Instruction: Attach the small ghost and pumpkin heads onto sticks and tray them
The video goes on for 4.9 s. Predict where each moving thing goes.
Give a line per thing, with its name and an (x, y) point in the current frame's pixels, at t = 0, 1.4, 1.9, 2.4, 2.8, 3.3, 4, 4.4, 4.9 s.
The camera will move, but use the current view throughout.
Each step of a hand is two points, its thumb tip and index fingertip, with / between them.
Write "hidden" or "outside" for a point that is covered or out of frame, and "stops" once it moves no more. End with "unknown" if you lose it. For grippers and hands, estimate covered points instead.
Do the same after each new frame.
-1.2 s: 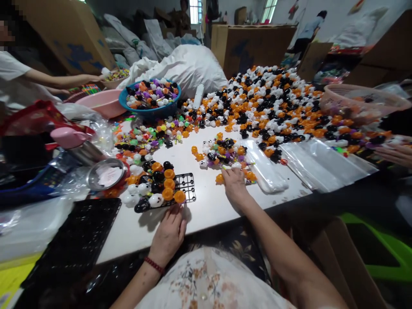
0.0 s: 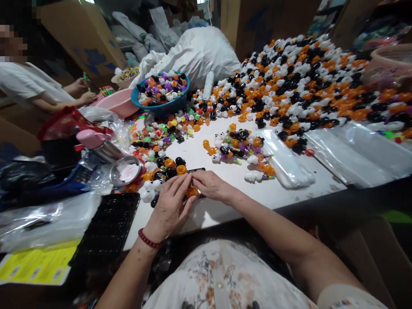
white ghost stick toy: (250, 176) (256, 174) (230, 177) (207, 174) (195, 178) (195, 183) hidden hidden (189, 188)
black-headed stick toy with orange collar: hidden hidden hidden hidden hidden hidden (232, 156) (205, 165) (189, 168)
right hand: (191, 180)/(188, 185) (242, 181)/(236, 173) (245, 179)/(241, 179) (204, 183)/(204, 183) (202, 187)/(196, 186) (200, 187)/(196, 189) (234, 161)/(231, 158) (215, 164)/(213, 165) (188, 165)/(191, 171)

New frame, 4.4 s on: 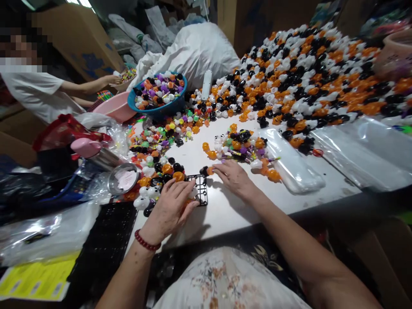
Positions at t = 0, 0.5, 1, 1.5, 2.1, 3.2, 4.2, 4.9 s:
black plastic grid tray: (185, 192) (187, 192) (185, 191) (186, 190) (185, 191) (184, 188) (179, 202) (181, 199)
black-headed stick toy with orange collar: (204, 171) (187, 176) hidden hidden hidden hidden hidden hidden
white ghost stick toy with purple collar: (218, 162) (218, 162) (218, 162) (212, 155) (195, 172) (193, 179) (187, 189) (187, 189)
left hand: (195, 202)/(198, 182) (193, 199)/(196, 184) (195, 197)/(195, 182) (195, 195)/(196, 182) (194, 196)/(195, 182) (194, 188)/(196, 172) (182, 216)/(180, 220) (182, 205)/(181, 217)
right hand: (215, 169)/(213, 171) (186, 172)/(190, 177) (203, 173)/(201, 173) (219, 168)/(215, 169) (195, 183)/(190, 181) (198, 186)/(191, 185) (195, 195)/(195, 196) (193, 196)/(194, 197)

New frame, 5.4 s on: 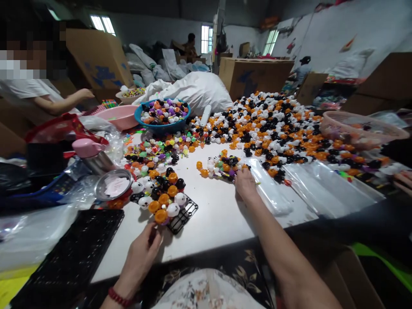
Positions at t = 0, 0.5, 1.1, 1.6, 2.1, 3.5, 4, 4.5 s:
black plastic grid tray: (171, 209) (173, 208) (179, 205) (177, 205) (178, 206) (176, 208) (178, 208) (181, 209)
small Halloween stick toy: (243, 169) (239, 173) (192, 194) (187, 193) hidden hidden hidden hidden
white ghost stick toy: hidden hidden (213, 174) (213, 174) (215, 176) (193, 188) (192, 191) (192, 193)
left hand: (162, 232)/(161, 225) (152, 218)/(152, 209) (179, 198)/(184, 189) (185, 202)/(190, 188) (184, 202)/(188, 188) (185, 203)/(187, 188) (193, 205)/(196, 186) (195, 210)/(198, 193)
right hand: (238, 175)/(237, 175) (235, 175)/(235, 175) (190, 194)/(191, 193) (186, 195)/(183, 197) (214, 181)/(219, 181) (191, 199)/(188, 199) unknown

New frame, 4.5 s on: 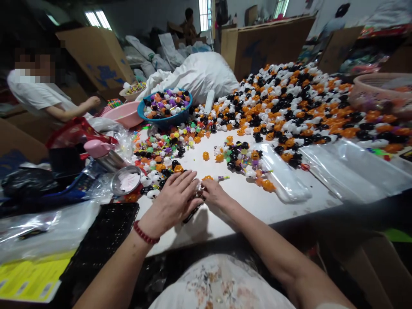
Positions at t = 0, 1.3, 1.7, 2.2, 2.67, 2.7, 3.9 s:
black plastic grid tray: (185, 200) (182, 191) (182, 192) (182, 193) (182, 195) (182, 195) (188, 187)
white ghost stick toy: (198, 184) (199, 168) stops
orange pumpkin stick toy with white collar: (207, 179) (222, 187) (220, 195) (210, 191) (202, 197) (201, 197) hidden
left hand: (200, 200)/(202, 183) (202, 219)/(202, 209) (202, 219)/(202, 208) (198, 218)/(203, 208) (196, 221)/(204, 207) (197, 221)/(204, 207) (202, 205)/(209, 191)
right hand: (201, 189)/(198, 187) (211, 204)/(210, 197) (206, 205)/(206, 202) (200, 205)/(203, 201) (200, 204)/(200, 206) (200, 204)/(199, 206) (263, 179)/(256, 173)

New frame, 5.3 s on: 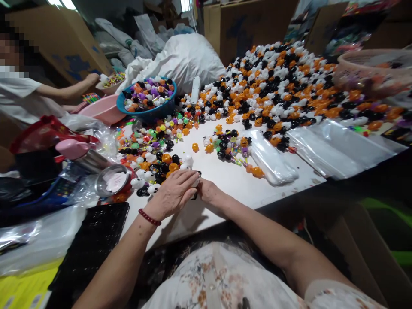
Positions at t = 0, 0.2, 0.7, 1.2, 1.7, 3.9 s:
orange pumpkin stick toy with orange collar: (257, 172) (257, 172) (254, 168) (225, 176) (211, 179) (198, 176)
left hand: (194, 190)/(200, 176) (194, 188)/(199, 177) (199, 192)/(203, 178) (219, 197)/(220, 202) (220, 200)/(223, 202) (198, 182)/(201, 169)
right hand: (194, 189)/(190, 187) (199, 186)/(196, 184) (249, 171)/(244, 170) (225, 194)/(216, 188) (216, 195)/(215, 196) (203, 173)/(205, 169)

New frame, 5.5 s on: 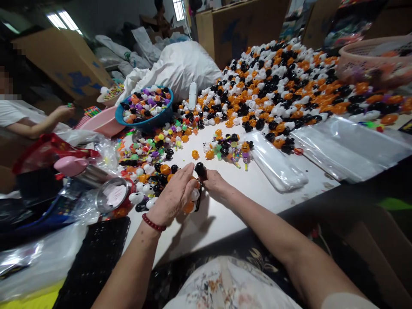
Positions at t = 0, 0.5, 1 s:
black plastic grid tray: (178, 197) (178, 197) (178, 210)
black-headed stick toy: (201, 170) (198, 188) (194, 209)
left hand: (195, 181)/(197, 164) (202, 176)/(206, 169) (126, 223)/(137, 208)

